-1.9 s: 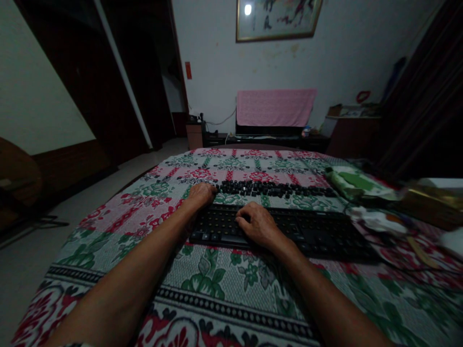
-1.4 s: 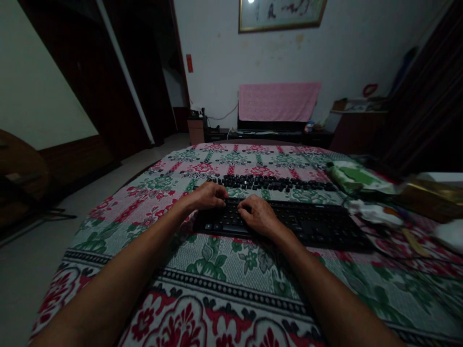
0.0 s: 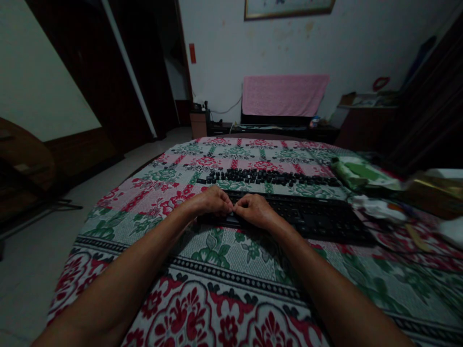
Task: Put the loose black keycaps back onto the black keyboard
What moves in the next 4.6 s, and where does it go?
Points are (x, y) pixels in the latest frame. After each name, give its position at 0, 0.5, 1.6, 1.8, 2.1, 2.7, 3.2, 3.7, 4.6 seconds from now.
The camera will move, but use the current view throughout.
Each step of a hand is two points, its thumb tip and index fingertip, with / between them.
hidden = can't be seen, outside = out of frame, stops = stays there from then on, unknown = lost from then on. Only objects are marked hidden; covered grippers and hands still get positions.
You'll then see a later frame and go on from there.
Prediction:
small black keycap: hidden hidden hidden hidden hidden (214, 179) (227, 208) stops
left hand: (230, 211)/(232, 210) (230, 211)/(231, 211) (216, 189)/(217, 187) (213, 182)/(214, 177) (214, 182)/(215, 180) (215, 182)/(214, 180) (223, 214)/(227, 209) (223, 216)/(226, 212) (222, 213)/(224, 212)
right hand: (235, 207)/(236, 212) (236, 209)/(237, 214) (237, 201)/(235, 198) (237, 202)/(236, 200) (238, 203)/(236, 201) (238, 203)/(236, 202) (239, 204)/(235, 202) (233, 210)/(226, 207) (230, 213)/(225, 209)

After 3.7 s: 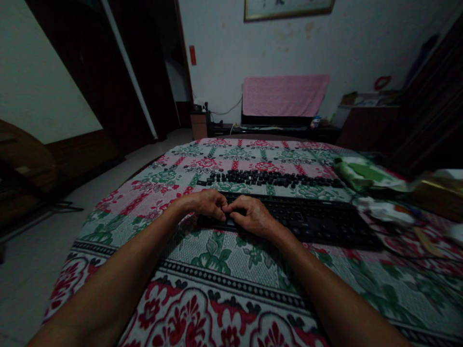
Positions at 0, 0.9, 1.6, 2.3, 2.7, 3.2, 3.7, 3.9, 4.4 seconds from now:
small black keycap: hidden hidden hidden hidden (210, 178) (215, 188) (221, 211) stops
left hand: (223, 219)/(227, 215) (223, 217)/(225, 215) (224, 214)/(223, 214) (209, 182)/(209, 181) (210, 181)/(211, 180) (215, 188)/(216, 189) (216, 214)/(221, 214) stops
right hand: (234, 214)/(226, 210) (230, 217)/(226, 212) (230, 216)/(227, 215) (230, 199)/(226, 197) (232, 199)/(226, 199) (233, 197)/(228, 197) (231, 202)/(225, 201) stops

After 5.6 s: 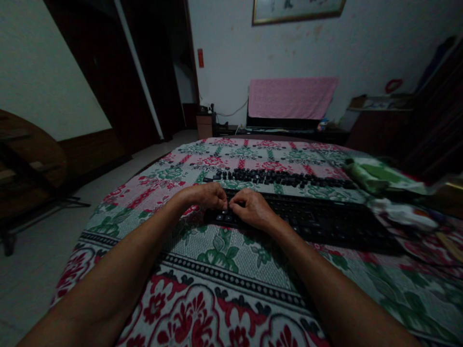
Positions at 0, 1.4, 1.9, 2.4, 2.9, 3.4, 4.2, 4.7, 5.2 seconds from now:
wide black keycap: (208, 179) (208, 179) (208, 179) (208, 179) (208, 179) (207, 187) (210, 202) (208, 207) (209, 208)
left hand: (225, 208)/(222, 211) (225, 209)/(225, 209) (213, 192)/(214, 194) (206, 182)/(208, 176) (206, 181)/(207, 181) (206, 189)/(211, 190) (211, 201)/(216, 202) (209, 206)/(212, 207) (210, 207)/(212, 207)
right hand: (234, 205)/(231, 207) (229, 210)/(230, 211) (228, 204)/(227, 206) (231, 204)/(228, 206) (231, 204)/(229, 207) (231, 204)/(229, 207) (224, 207)/(221, 202) (223, 211)/(221, 207) (222, 211)/(221, 208)

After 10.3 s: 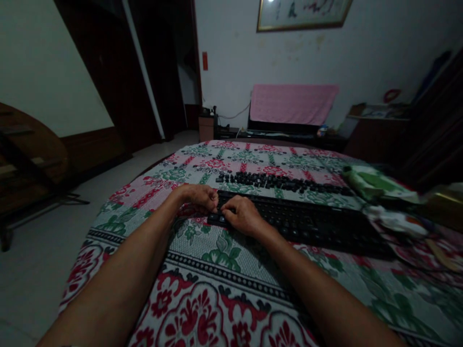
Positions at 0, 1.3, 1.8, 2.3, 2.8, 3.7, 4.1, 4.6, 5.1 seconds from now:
black keyboard: (297, 224) (295, 220) (285, 212) (287, 209) stops
left hand: (215, 212)/(214, 209) (214, 205)/(218, 205) (213, 196)/(214, 197) (217, 195)/(219, 196) (214, 200)/(219, 197) (218, 200)/(219, 200) (218, 200)/(217, 201) (219, 196)/(218, 200) (218, 196)/(219, 199)
right hand: (225, 211)/(221, 211) (253, 231)/(251, 213) (246, 220)/(245, 206) (249, 217)/(248, 204) (235, 201)/(232, 196) (234, 204)/(230, 201) (234, 204)/(230, 201) (233, 205)/(230, 202) (229, 203)/(222, 197)

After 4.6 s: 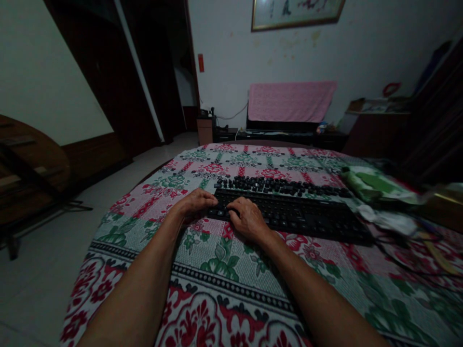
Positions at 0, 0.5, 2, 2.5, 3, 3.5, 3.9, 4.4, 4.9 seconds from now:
right hand: (231, 212)/(228, 209) (227, 211)/(220, 204) (223, 205)/(220, 205) stops

